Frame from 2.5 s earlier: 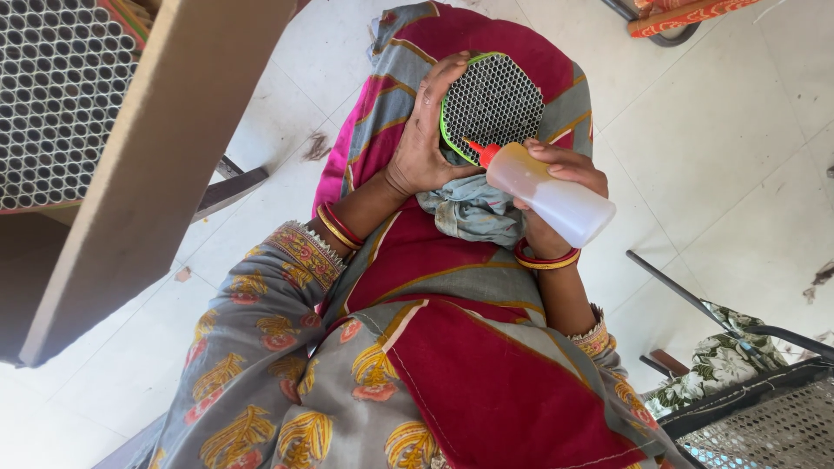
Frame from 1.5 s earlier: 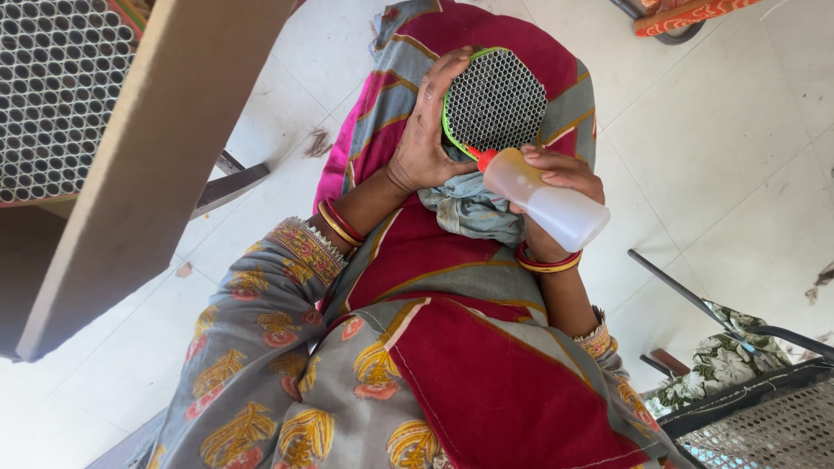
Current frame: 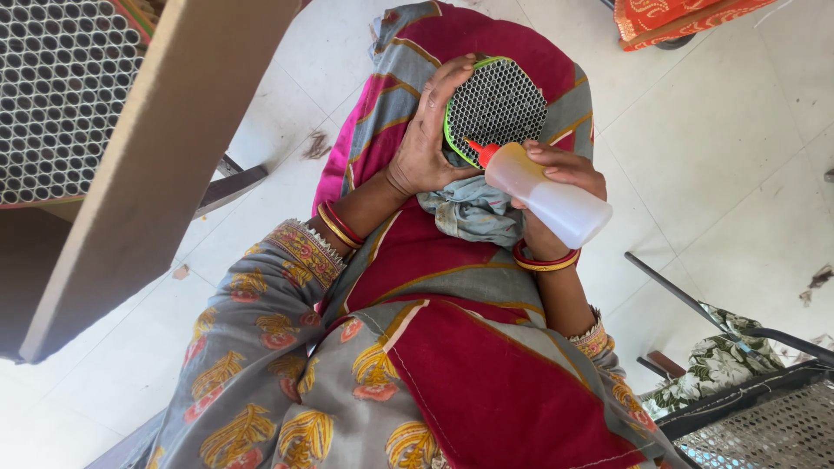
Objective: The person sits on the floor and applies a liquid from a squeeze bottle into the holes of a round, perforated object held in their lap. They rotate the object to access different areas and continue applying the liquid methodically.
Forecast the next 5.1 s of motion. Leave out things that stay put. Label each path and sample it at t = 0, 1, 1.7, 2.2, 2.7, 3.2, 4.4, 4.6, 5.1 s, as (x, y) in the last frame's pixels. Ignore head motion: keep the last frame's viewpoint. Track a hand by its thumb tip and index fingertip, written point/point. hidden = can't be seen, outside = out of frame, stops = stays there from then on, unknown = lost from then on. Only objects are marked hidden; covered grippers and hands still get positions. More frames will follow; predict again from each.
translucent squeeze bottle with red nozzle: (543, 193) (546, 186) (550, 185) (549, 182) (551, 178) (551, 174) (565, 156) stops
right hand: (507, 192)/(556, 169) (513, 177)/(562, 163) (515, 183)/(564, 158) (517, 174)/(565, 158) (518, 172)/(567, 154) (519, 167)/(570, 152) (533, 157)/(587, 133) (527, 156)/(579, 131) (530, 153)/(583, 126)

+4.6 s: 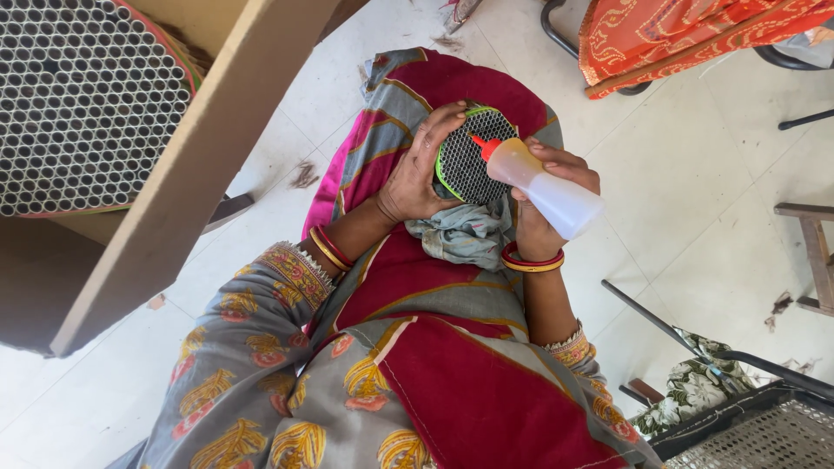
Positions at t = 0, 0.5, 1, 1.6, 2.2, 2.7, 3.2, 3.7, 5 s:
translucent squeeze bottle with red nozzle: (540, 185) (542, 182) (552, 179) (551, 171) (543, 168) (538, 170) (537, 171) (533, 174) (526, 185)
left hand: (477, 201)/(463, 118) (476, 202)/(464, 120) (476, 203)/(463, 119) (476, 202)/(463, 120) (475, 201)/(461, 117) (476, 200)/(454, 109) stops
right hand: (511, 185)/(557, 164) (514, 182)/(559, 159) (523, 179)/(570, 153) (526, 174)/(571, 148) (516, 172)/(560, 146) (513, 172)/(556, 147) (512, 172)/(553, 149) (504, 178)/(547, 151) (498, 189)/(541, 160)

